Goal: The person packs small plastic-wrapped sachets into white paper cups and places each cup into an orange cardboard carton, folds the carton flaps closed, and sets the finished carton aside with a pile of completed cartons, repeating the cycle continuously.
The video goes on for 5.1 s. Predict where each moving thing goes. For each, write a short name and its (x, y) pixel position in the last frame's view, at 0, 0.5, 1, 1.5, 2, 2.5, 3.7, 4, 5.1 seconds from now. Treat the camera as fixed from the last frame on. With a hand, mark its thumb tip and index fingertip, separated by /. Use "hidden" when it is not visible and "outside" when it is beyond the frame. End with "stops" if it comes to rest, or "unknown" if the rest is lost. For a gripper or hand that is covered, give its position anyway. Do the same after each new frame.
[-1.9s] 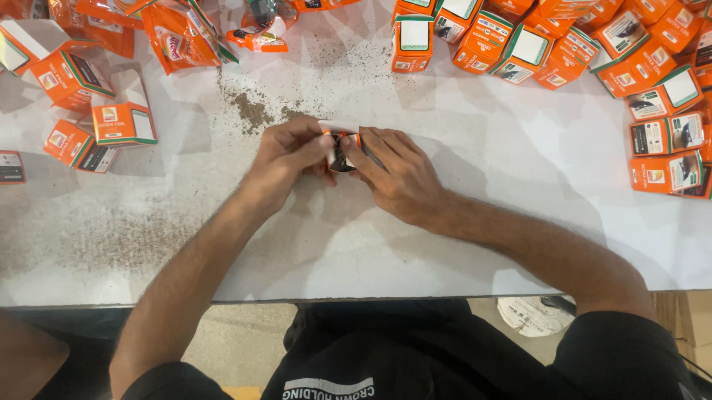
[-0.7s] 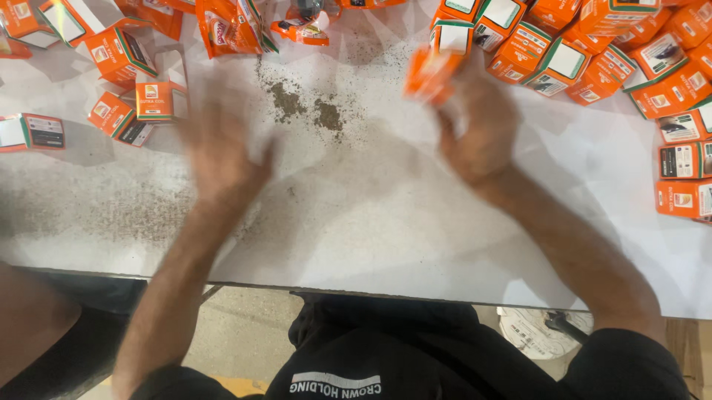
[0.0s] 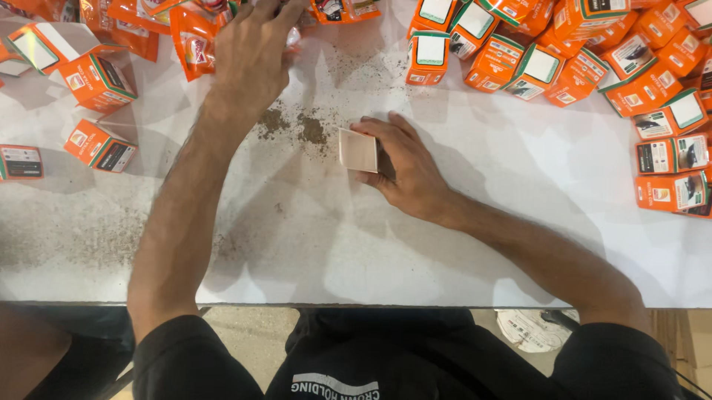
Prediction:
orange cardboard carton: (362, 151) (367, 151) (375, 163) (362, 151) (364, 148) (355, 150) (362, 152) (354, 151) (466, 18)
orange cardboard carton: (96, 81) (96, 81) (96, 81) (96, 81) (96, 81) (96, 81) (96, 81) (96, 81) (362, 148)
orange plastic sachet: (287, 33) (321, 144) (361, 171) (355, 151) (357, 154) (344, 149) hidden hidden hidden
orange plastic sachet: (198, 42) (198, 42) (198, 42) (198, 42) (198, 42) (198, 42) (198, 42) (198, 42) (224, 33)
left hand: (289, 48)/(294, 12) (319, 158)/(327, 129) (361, 167)/(363, 153) (370, 155)/(354, 129) (347, 166)/(340, 130) (356, 149)/(340, 135) (360, 175)/(357, 162) (353, 182)/(355, 164) (231, 78)/(236, 35)
right hand: (360, 178)/(361, 129) (360, 183)/(368, 135) (367, 178)/(369, 142) (367, 181)/(367, 133) (363, 180)/(367, 132) (368, 177)/(367, 142) (372, 174)/(378, 142) (370, 176)/(368, 160) (360, 169)/(363, 121)

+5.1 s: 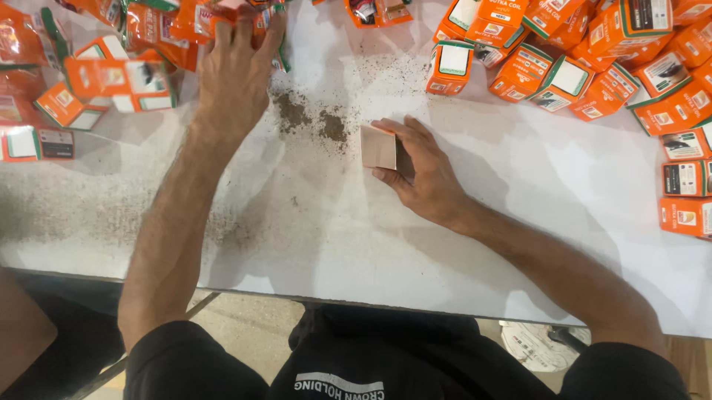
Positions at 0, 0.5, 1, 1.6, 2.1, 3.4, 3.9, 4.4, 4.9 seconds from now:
orange cardboard carton: (382, 149) (393, 159) (376, 153) (370, 149) (379, 149) (458, 61) stops
orange cardboard carton: hidden (121, 99) (121, 99) (121, 99) (121, 99) (370, 136) (374, 135) (380, 153) (376, 150)
orange plastic sachet: (256, 28) (373, 168) (372, 151) (370, 150) hidden hidden hidden hidden hidden
orange plastic sachet: hidden hidden hidden hidden hidden hidden (281, 54) (347, 170) (367, 152)
left hand: (258, 72)/(267, 31) (361, 189)/(369, 171) (368, 144)/(367, 129) (355, 142)/(364, 134) (373, 171)/(373, 154) unknown
right hand: (378, 170)/(385, 123) (384, 178)/(393, 138) (380, 180)/(392, 131) (378, 173)/(374, 144) (387, 172)/(396, 141) (372, 165)/(382, 115) (371, 165)/(381, 116) (374, 179)/(376, 136) (371, 180)/(379, 133)

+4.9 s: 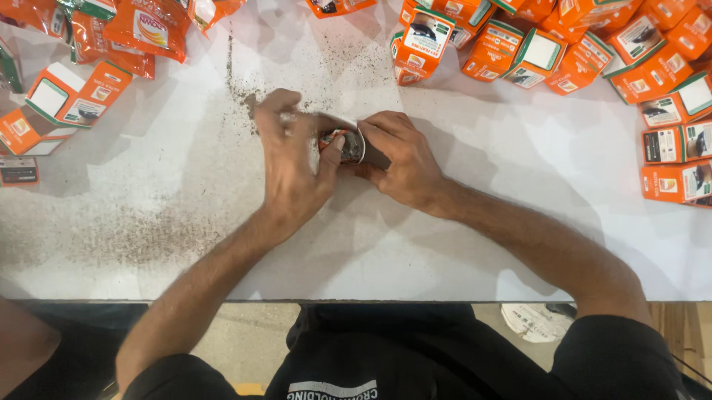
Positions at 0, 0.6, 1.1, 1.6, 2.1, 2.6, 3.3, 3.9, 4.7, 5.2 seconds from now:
orange cardboard carton: (349, 144) (337, 143) (345, 152) (346, 149) (396, 93) (451, 32) stops
orange cardboard carton: hidden hidden hidden hidden hidden (342, 45) (351, 127) (357, 127) (339, 125) (345, 130)
orange plastic sachet: (214, 10) (214, 10) (214, 10) (214, 10) (214, 10) (214, 10) (282, 96) (350, 125) (335, 131) hidden
left hand: (331, 144)/(330, 128) (320, 144)/(335, 131) (345, 179)/(343, 144) (352, 188)/(336, 168) unknown
right hand: (351, 174)/(353, 125) (351, 172)/(346, 142) (364, 167)/(371, 138) (361, 172)/(362, 131) (421, 43)/(428, 4) (346, 125)/(377, 44) (349, 158)/(357, 105) (351, 155)/(358, 108) (352, 149)/(346, 116) (357, 148)/(364, 113)

